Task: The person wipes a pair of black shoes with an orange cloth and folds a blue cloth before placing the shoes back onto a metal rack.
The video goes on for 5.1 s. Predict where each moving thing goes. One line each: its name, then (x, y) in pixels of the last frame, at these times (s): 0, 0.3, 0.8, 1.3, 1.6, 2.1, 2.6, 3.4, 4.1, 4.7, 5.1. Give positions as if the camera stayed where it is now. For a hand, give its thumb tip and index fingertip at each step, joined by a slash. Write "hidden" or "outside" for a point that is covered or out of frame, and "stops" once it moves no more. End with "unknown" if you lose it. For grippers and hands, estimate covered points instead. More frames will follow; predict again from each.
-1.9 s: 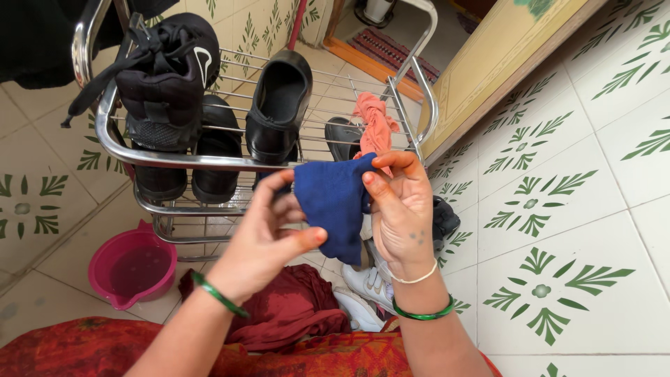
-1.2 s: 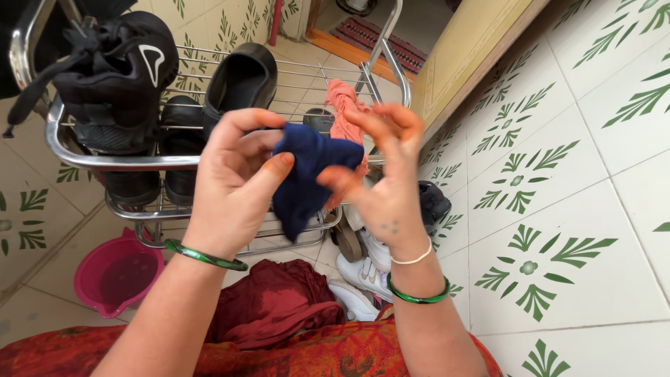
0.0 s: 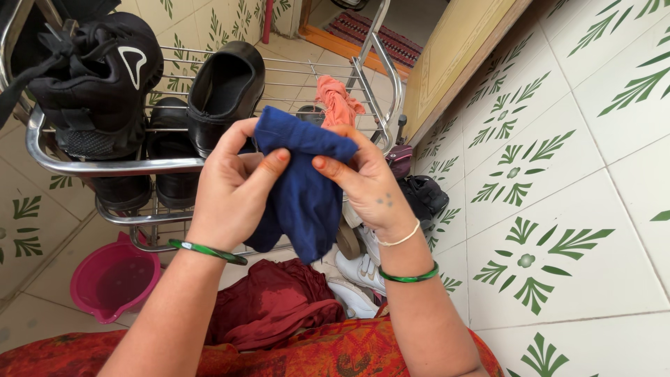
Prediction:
navy blue sock: (304, 183) (308, 191) (307, 161) (324, 162) (305, 148) (335, 133) (295, 141) (326, 170) (322, 164) (314, 158) (298, 161)
left hand: (286, 156)/(280, 129) (275, 155)/(275, 135) (301, 169)/(269, 102) (324, 197)/(291, 120) (290, 156)/(280, 128) (252, 153)/(232, 104) (302, 162)/(274, 118) (301, 170)/(317, 161) (308, 159)/(313, 154) (285, 139)/(318, 161) (278, 148)/(282, 142)
right hand: (317, 164)/(315, 137) (338, 164)/(326, 154) (323, 162)/(326, 129) (343, 128)/(345, 121) (309, 184)/(331, 126) (421, 117)/(425, 105) (304, 184)/(312, 157) (338, 142)/(343, 135) (354, 134)/(347, 130) (333, 143)/(342, 132) (328, 163)/(332, 124)

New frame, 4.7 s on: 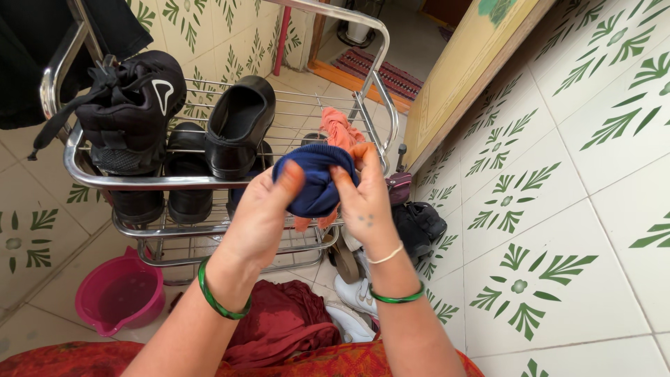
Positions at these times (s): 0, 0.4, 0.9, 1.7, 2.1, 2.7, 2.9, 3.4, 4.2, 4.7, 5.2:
navy blue sock: (316, 180) (302, 183) (321, 189) (320, 191) (322, 197) (283, 186) (299, 179) (347, 224) (305, 235) (299, 211) (282, 216)
left hand: (291, 163)/(320, 182) (285, 171)/(289, 166) (311, 201)/(320, 192) (307, 191)/(321, 176) (291, 178)/(307, 190) (259, 180)/(282, 175) (230, 185)/(243, 172) (296, 220)/(284, 195) (285, 208)/(273, 185) (287, 194)/(281, 192) (271, 185)/(268, 184)
right hand: (333, 167)/(342, 158) (327, 184)/(332, 151) (350, 168)/(348, 155) (348, 166)/(343, 157) (338, 189)/(355, 139) (340, 177)/(343, 174) (403, 156)/(400, 154) (375, 165)/(376, 160) (334, 181)/(333, 175) (310, 192)/(311, 174) (303, 204)/(301, 184)

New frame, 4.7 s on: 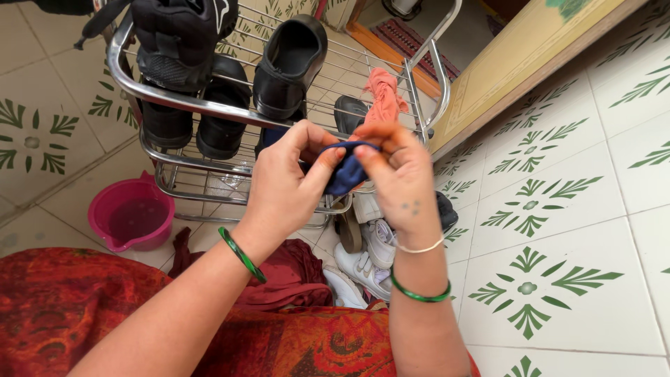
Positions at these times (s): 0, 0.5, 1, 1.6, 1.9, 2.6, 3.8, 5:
navy blue sock: (345, 171) (325, 172) (312, 201) (342, 182) (326, 194) (400, 187) (323, 191) (342, 184)
left hand: (340, 149)/(332, 146) (325, 135)/(320, 135) (316, 140)/(313, 139) (344, 175)/(339, 161) (335, 166)/(334, 143) (324, 239)/(335, 226) (330, 149)/(300, 147) (331, 168)/(337, 116)
right hand: (359, 153)/(365, 135) (347, 165)/(350, 144) (357, 150)/(359, 141) (407, 131)/(409, 127) (374, 161)/(378, 130) (505, 129)/(510, 125) (382, 170)/(384, 157) (407, 166)/(413, 131)

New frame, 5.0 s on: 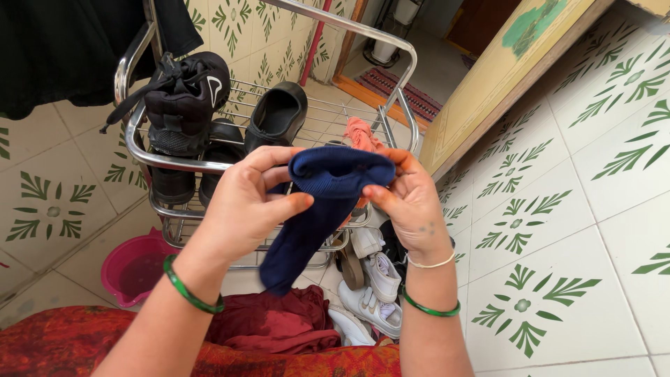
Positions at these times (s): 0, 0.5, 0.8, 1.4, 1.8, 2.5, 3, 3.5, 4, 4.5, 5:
navy blue sock: (319, 213) (315, 205) (317, 216) (353, 217) (372, 211) (356, 238) (310, 223) (315, 210) (303, 222) (299, 230) (324, 219)
left hand: (308, 200)/(309, 158) (304, 158)/(307, 142) (319, 178)/(316, 136) (332, 251)/(334, 213) (320, 237)/(314, 234) (317, 236)/(329, 169) (313, 195)/(312, 185) (310, 177)/(310, 160) (306, 171)/(308, 169) (303, 176)/(307, 170) (330, 200)/(326, 188)
right hand: (371, 192)/(375, 162) (360, 202)/(367, 165) (341, 197)/(350, 173) (398, 163)/(403, 156) (459, 149)/(464, 149) (390, 201)/(401, 170) (352, 178)/(339, 166) (339, 188)/(335, 168) (338, 189)/(338, 180) (364, 181)/(366, 176) (358, 191)/(357, 179)

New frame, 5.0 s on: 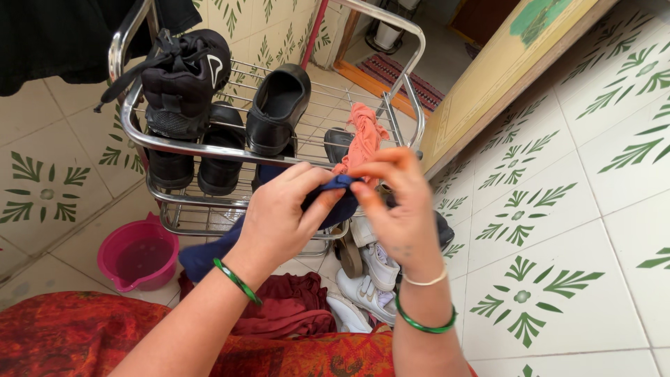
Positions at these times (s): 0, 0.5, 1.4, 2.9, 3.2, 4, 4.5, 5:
navy blue sock: (330, 212) (332, 221) (323, 222) (315, 220) (311, 236) (313, 226) (317, 202) (324, 201)
left hand: (337, 192)/(332, 180) (338, 190)/(338, 182) (322, 183)/(325, 169) (315, 170)/(319, 159) (294, 168)/(304, 160) (316, 170)/(306, 151) (311, 181)/(299, 163) (314, 179)/(316, 160)
right hand: (365, 183)/(365, 171) (364, 178)/(363, 167) (375, 177)/(364, 166) (361, 180)/(368, 165) (373, 189)/(364, 182) (357, 183)/(356, 171) (366, 193)/(362, 179) (362, 176)/(374, 161)

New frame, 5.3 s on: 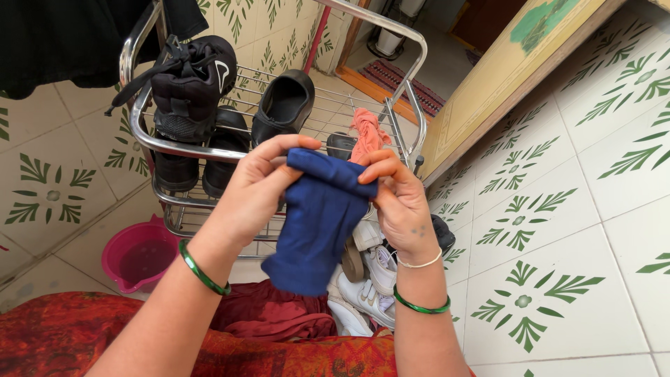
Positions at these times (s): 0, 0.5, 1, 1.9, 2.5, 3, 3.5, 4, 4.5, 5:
navy blue sock: (319, 218) (318, 196) (325, 197) (327, 202) (331, 181) (327, 180) (345, 171) (336, 117) (307, 115) (297, 100)
left hand: (303, 165)/(316, 148) (318, 174)/(291, 134) (317, 170)/(308, 157) (301, 170)/(313, 154) (312, 176)/(309, 150) (284, 166)/(300, 159) (325, 193)/(317, 156) (294, 153)/(256, 98) (298, 154)/(271, 101) (282, 147)/(263, 90)
right hand: (369, 185)/(369, 179) (352, 194)/(360, 154) (361, 180)/(355, 172) (359, 182)/(360, 161) (351, 183)/(357, 161) (372, 182)/(358, 174) (371, 176)/(382, 151) (360, 106)/(369, 82) (308, 108)/(314, 87) (305, 94)/(308, 93)

